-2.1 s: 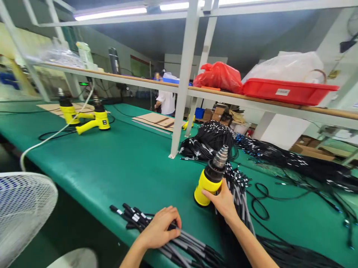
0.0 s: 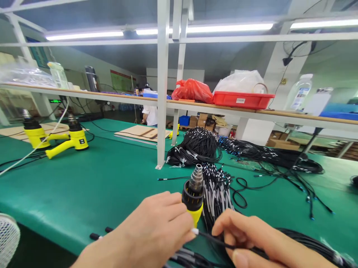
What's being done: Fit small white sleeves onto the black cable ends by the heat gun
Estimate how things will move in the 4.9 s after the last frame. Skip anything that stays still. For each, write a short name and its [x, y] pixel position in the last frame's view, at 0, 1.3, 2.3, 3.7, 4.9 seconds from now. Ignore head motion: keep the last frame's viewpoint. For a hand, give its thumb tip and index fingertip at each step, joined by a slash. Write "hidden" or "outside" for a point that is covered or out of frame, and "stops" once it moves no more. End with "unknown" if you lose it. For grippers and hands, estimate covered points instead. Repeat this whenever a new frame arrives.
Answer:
black cable with white and grey sleeves: [210, 237] [200, 163] [201, 163] [200, 164] hidden
left hand: [195, 234]/[187, 243] [191, 157]/[185, 170] [191, 154]/[184, 172] [190, 156]/[183, 168] [130, 232]/[135, 232]
right hand: [234, 260]/[220, 250] [205, 163]/[215, 169] [208, 165]/[211, 174] [206, 163]/[210, 175] [233, 187]/[235, 191]

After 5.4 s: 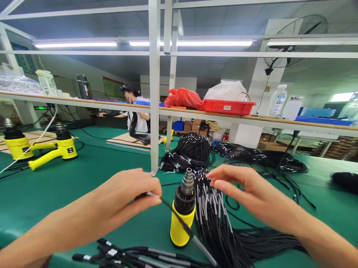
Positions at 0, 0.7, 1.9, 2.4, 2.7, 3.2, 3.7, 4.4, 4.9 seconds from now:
black cable with white and grey sleeves: [173, 211] [191, 169] [190, 167] [191, 168] [190, 167] [189, 169] [188, 166] hidden hidden
left hand: [156, 203]/[151, 206] [181, 163]/[171, 181] [179, 156]/[174, 177] [182, 162]/[176, 174] [183, 162]/[175, 175] [182, 159]/[174, 177] [180, 158]/[171, 173] [141, 214]/[143, 212] [115, 237]/[112, 244]
right hand: [216, 182]/[210, 183] [196, 168]/[205, 174] [196, 168]/[200, 176] [197, 170]/[200, 175] [197, 167]/[198, 178] [198, 169]/[200, 176] [196, 168]/[199, 177] [228, 184]/[241, 192] [231, 185]/[235, 190]

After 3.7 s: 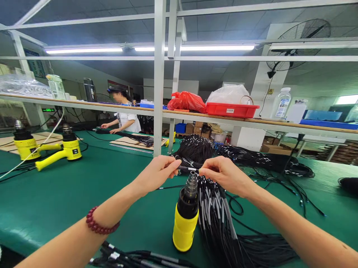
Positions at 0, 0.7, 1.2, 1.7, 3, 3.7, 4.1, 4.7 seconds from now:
black cable with white and grey sleeves: hidden hidden [130, 245] hidden [193, 171] stops
left hand: [184, 160]/[176, 175] [144, 216]/[147, 214] [118, 238]/[116, 246] unknown
right hand: [200, 171]/[203, 180] [232, 187]/[245, 196] [235, 188]/[240, 193] [213, 174]/[206, 174] [199, 170]/[208, 176] [201, 171]/[203, 179] stops

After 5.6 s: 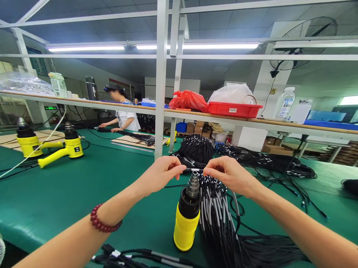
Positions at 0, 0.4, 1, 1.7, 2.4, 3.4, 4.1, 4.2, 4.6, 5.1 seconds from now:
black cable with white and grey sleeves: hidden hidden hidden [125, 256] [162, 216] [197, 170] stops
left hand: [188, 165]/[181, 176] [190, 169]/[184, 171] [187, 164]/[177, 175] [116, 256]/[123, 247] [144, 198]/[140, 204] [189, 165]/[179, 180] [187, 164]/[180, 175] [187, 165]/[180, 174] [189, 166]/[182, 171] [189, 167]/[182, 174]
right hand: [205, 170]/[205, 179] [206, 172]/[206, 178] [204, 171]/[207, 182] [250, 195]/[254, 199] [230, 169]/[229, 171] [202, 168]/[212, 176] [201, 169]/[209, 175] [201, 169]/[209, 175] [204, 170]/[204, 179] [202, 173]/[206, 180]

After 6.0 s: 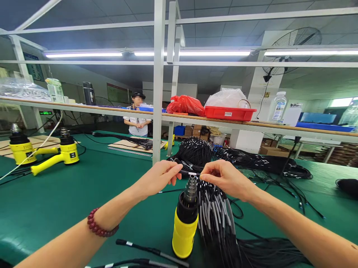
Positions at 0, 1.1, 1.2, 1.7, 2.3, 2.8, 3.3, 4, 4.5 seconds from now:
black cable with white and grey sleeves: [193, 173] [201, 166] [214, 170] hidden hidden hidden hidden hidden hidden
black cable with white and grey sleeves: [133, 245] [133, 245] [133, 245] [138, 250] [179, 189] [194, 177] stops
left hand: [185, 166]/[179, 181] [178, 166]/[177, 171] [168, 180]/[167, 182] [125, 255]/[128, 253] [167, 184]/[161, 191] [185, 178]/[175, 189] [184, 170]/[176, 184] [186, 172]/[179, 177] [184, 167]/[178, 182]
right hand: [201, 176]/[203, 183] [207, 170]/[208, 180] [217, 175]/[223, 186] [236, 206]/[245, 212] [210, 188]/[199, 184] [202, 175]/[211, 182] [198, 172]/[208, 177] [199, 173]/[208, 179] [201, 175]/[203, 183]

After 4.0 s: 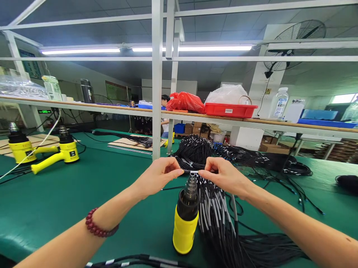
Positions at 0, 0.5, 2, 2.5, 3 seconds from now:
left hand: [186, 170]/[179, 175] [184, 165]/[178, 180] [183, 164]/[177, 177] [184, 169]/[184, 170] [183, 169]/[188, 169]
right hand: [199, 171]/[208, 176] [202, 173]/[203, 181] [202, 175]/[204, 185] [202, 173]/[204, 181] [203, 171]/[204, 177]

